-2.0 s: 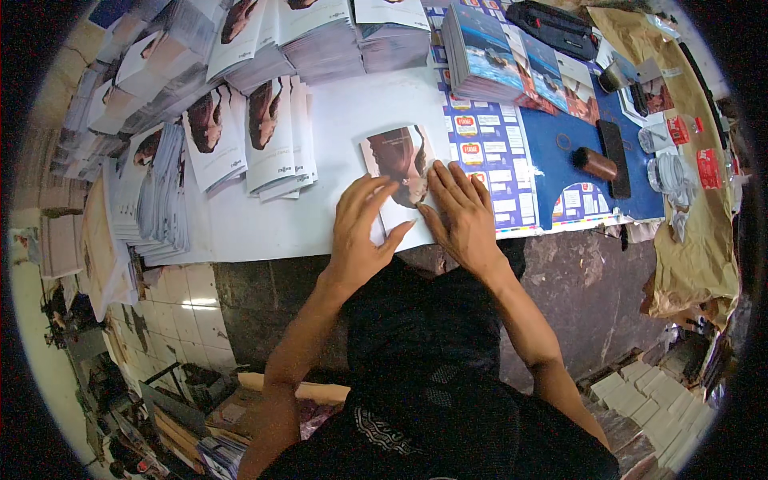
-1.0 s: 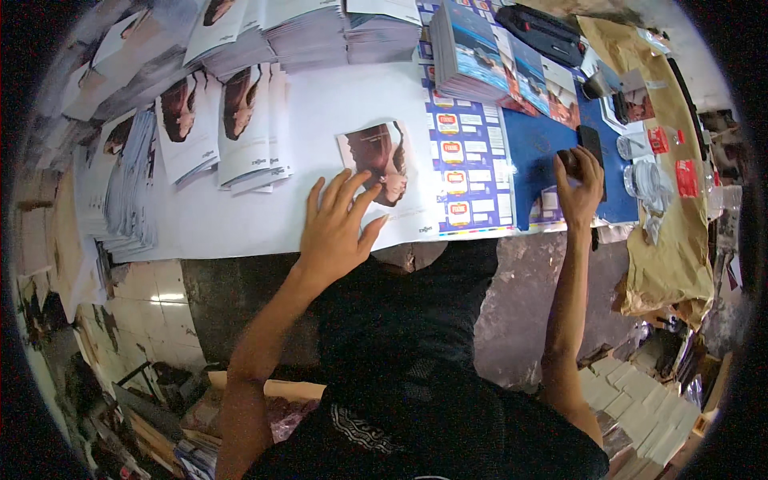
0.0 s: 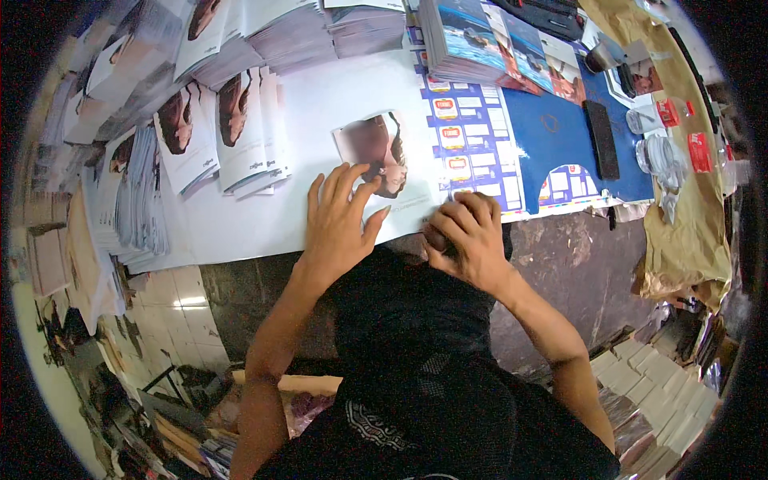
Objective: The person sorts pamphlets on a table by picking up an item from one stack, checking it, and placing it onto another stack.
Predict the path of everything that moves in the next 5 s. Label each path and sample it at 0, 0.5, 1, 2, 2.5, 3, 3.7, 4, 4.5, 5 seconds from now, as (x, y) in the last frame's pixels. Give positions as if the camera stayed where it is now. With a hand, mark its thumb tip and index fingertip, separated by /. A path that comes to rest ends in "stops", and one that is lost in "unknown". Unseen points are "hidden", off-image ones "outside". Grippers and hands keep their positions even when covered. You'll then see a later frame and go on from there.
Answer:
white pamphlet with a woman's portrait: (383, 175) (327, 184) (236, 128) stops
white pamphlet with a woman's portrait: (544, 60) (544, 60) (544, 60) (381, 187) (408, 177) (388, 173) (386, 174) (392, 172) stops
brown wooden pressing block: (450, 234) (529, 152) (579, 152) (579, 152) (579, 152) (579, 152) (579, 152) (579, 152) (516, 179) (398, 110)
left hand: (384, 208)/(377, 173) (289, 236)/(306, 204) (263, 222)/(255, 211) (330, 209)/(323, 185) (341, 211)/(326, 182) (350, 205)/(338, 179) (384, 196)/(375, 166) stops
right hand: (429, 244)/(434, 215) (506, 145)/(526, 123) (515, 103)/(545, 68) (428, 229)/(472, 164) (459, 165)/(437, 165) (401, 192)/(397, 153) (401, 193)/(399, 157) (461, 169)/(486, 133) (494, 192)/(513, 158) (377, 118)/(384, 91)

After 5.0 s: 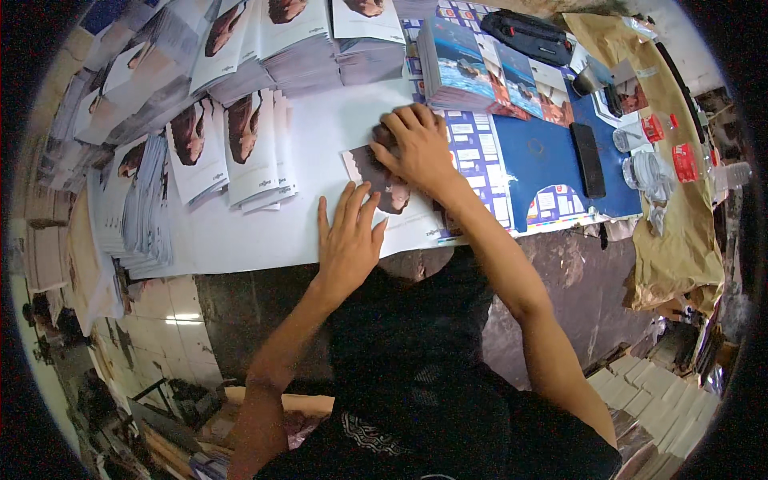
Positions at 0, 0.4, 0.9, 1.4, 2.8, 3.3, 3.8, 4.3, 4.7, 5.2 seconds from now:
white pamphlet with a woman's portrait: (392, 194) (387, 193) (361, 168) (357, 231) (238, 151) stops
white pamphlet with a woman's portrait: (534, 86) (534, 86) (534, 86) (534, 86) (399, 185) (402, 198) (381, 192) stops
brown wooden pressing block: (397, 136) (474, 235) (544, 172) stops
left hand: (380, 222)/(375, 193) (385, 224)/(380, 188) (344, 242)/(337, 208) (328, 277)/(339, 263) (355, 198)/(347, 183) (297, 203)/(324, 204) (329, 212)/(336, 195) (340, 212)/(338, 195) (377, 221)/(376, 192) (375, 221)/(373, 193)
right hand: (378, 142)/(385, 118) (457, 245)/(465, 215) (524, 164)/(550, 145) (516, 149)/(542, 120) (460, 199)/(454, 181) (470, 177)/(442, 175) (392, 207)/(398, 166) unknown

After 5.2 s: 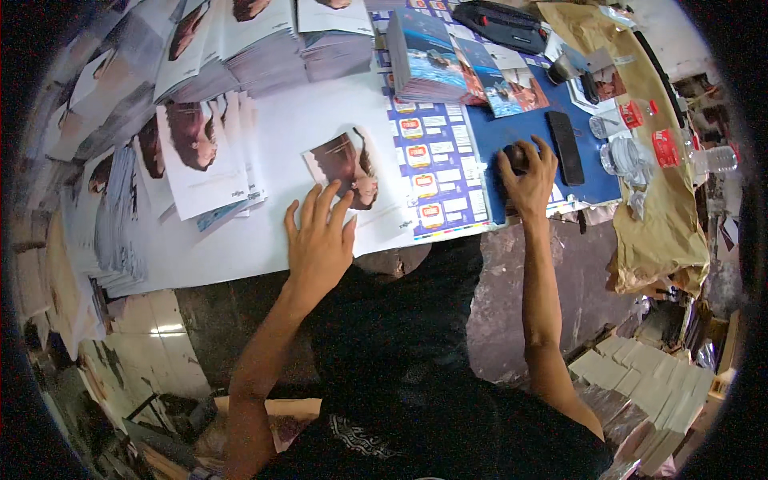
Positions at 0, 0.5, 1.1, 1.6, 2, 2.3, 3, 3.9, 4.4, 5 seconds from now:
white pamphlet with a woman's portrait: (355, 190) (359, 194) (359, 184) (282, 199) (205, 154) stops
brown wooden pressing block: (523, 160) (366, 130) (442, 229) (505, 164) (500, 151) (495, 139) stops
left hand: (350, 221)/(346, 192) (352, 220)/(350, 191) (386, 217)/(376, 175) (252, 266)/(268, 240) (220, 226)/(201, 190) (202, 278)/(202, 263) (267, 263)/(270, 276) (310, 269)/(347, 288) (332, 286)/(355, 258) (350, 273)/(345, 240)
right hand: (500, 154)/(525, 132) (342, 138)/(359, 108) (423, 240)/(435, 209) (484, 161)/(509, 136) (476, 161)/(504, 133) (507, 118)/(528, 97) (547, 142)/(573, 128) (365, 297)/(351, 278) (362, 274)/(347, 262) (356, 265)/(350, 238)

